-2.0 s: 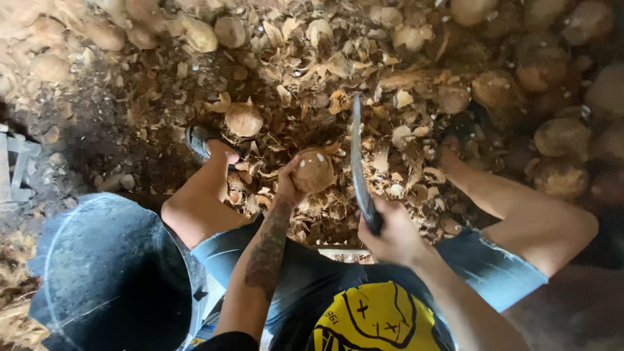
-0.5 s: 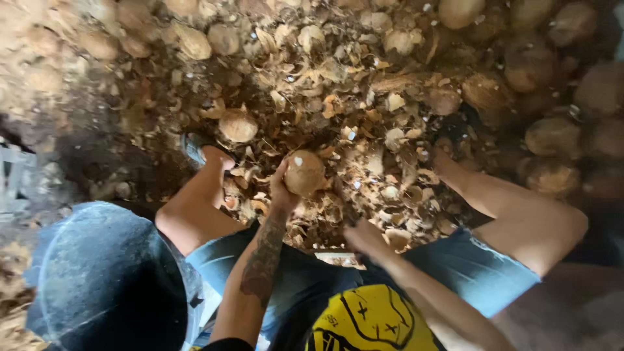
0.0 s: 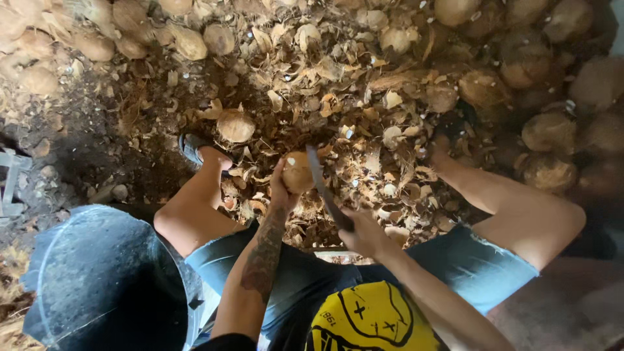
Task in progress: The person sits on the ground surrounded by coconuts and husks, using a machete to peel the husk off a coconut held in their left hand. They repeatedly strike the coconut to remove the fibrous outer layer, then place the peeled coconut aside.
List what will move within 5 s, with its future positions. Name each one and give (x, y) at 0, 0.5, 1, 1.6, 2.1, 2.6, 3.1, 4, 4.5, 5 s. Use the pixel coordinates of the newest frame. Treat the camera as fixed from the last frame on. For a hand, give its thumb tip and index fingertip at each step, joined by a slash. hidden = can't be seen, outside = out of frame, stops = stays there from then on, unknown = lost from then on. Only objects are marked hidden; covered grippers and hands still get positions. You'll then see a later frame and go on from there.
round brown coconut with white nicks: (298, 173) (302, 179) (300, 178) (305, 188) (304, 187) (297, 178) (303, 175) stops
curved machete with black handle: (324, 190) (387, 254) (402, 218) (385, 231) (375, 177) (324, 200) (335, 181) (351, 215) (389, 236) (388, 193)
left hand: (283, 162)/(297, 161) (286, 164)/(300, 166) (287, 164)/(298, 168) (296, 167)/(301, 172) (295, 161)/(301, 172) (286, 167)/(298, 166) (293, 170)/(302, 172) (283, 163)/(297, 165) stops
right hand: (338, 243)/(346, 239) (344, 242)/(345, 242) (385, 232)/(380, 231) (347, 233)/(352, 236) (355, 232)/(355, 233) (337, 254)/(340, 249) (356, 239)/(359, 235) (340, 236)/(338, 233) (356, 223)/(350, 224) (379, 214)/(369, 211)

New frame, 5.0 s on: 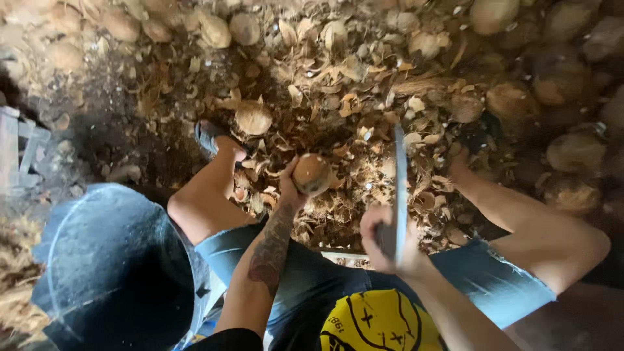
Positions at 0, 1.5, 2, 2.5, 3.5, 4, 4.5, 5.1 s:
curved machete with black handle: (400, 200) (362, 200) (358, 217) (353, 201) (394, 219) (335, 187) (472, 134) (392, 172)
right hand: (390, 221)/(379, 217) (359, 232)/(366, 243) (349, 237)/(356, 242) (358, 238)/(368, 244) (360, 216)/(357, 226) (345, 242)/(348, 242) (375, 209)/(387, 209) (370, 218)/(365, 212)

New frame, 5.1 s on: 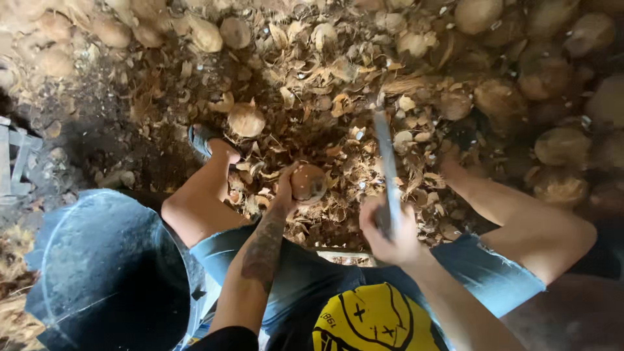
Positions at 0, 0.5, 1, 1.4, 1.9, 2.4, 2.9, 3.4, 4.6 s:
round brown coconut with white nicks: (308, 183) (306, 175) (314, 171) (301, 170) (307, 177) (316, 178) (315, 176) (317, 176) (310, 175)
curved machete with black handle: (387, 171) (378, 166) (344, 193) (374, 164) (340, 203) (474, 202) (349, 178) (358, 207) (334, 187)
left hand: (300, 166)/(307, 172) (292, 156)/(306, 160) (298, 162)/(311, 159) (281, 167)/(297, 160) (296, 165)/(307, 164) (300, 162)/(313, 167) (290, 162)/(314, 161) (301, 168)/(308, 156) (297, 162)/(310, 164)
right hand: (366, 217)/(362, 211) (367, 218)/(368, 222) (353, 237)/(361, 245) (342, 235)/(348, 235) (345, 238)/(349, 235) (380, 248)/(385, 257) (357, 227)/(357, 230) (348, 235)/(355, 236) (349, 231)/(353, 237)

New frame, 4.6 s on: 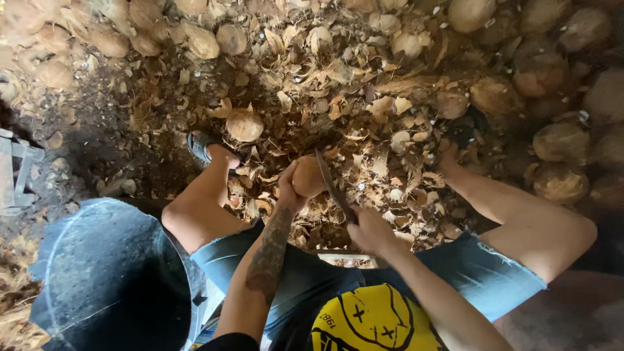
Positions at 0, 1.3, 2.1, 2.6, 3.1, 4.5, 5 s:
curved machete with black handle: (332, 188) (357, 211) (331, 190) (428, 192) (331, 207) (322, 223) (329, 222)
left hand: (296, 164)/(309, 166) (282, 165)/(305, 159) (291, 165)/(305, 162) (286, 166)/(295, 166) (290, 166)/(302, 168) (295, 160)/(306, 166) (311, 164)/(316, 169)
right hand: (349, 232)/(353, 238) (346, 234)/(355, 240) (344, 241)/(349, 244) (380, 257)/(387, 264) (339, 239)/(340, 225) (338, 255)/(337, 226) (349, 243)/(343, 218)

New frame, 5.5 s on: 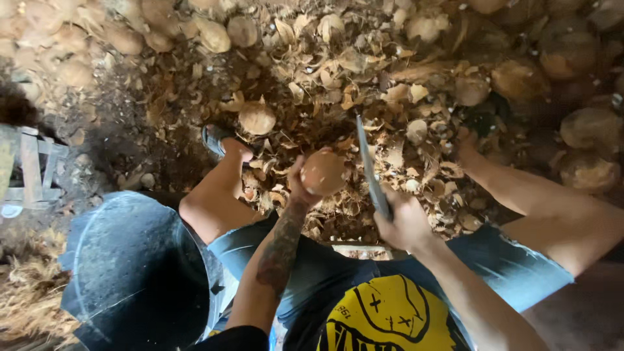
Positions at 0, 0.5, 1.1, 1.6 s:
curved machete with black handle: (371, 171) (369, 169) (358, 197) (349, 189)
right hand: (374, 221)/(375, 208) (373, 213)/(376, 207) (364, 222)/(363, 207) (360, 221)/(361, 208)

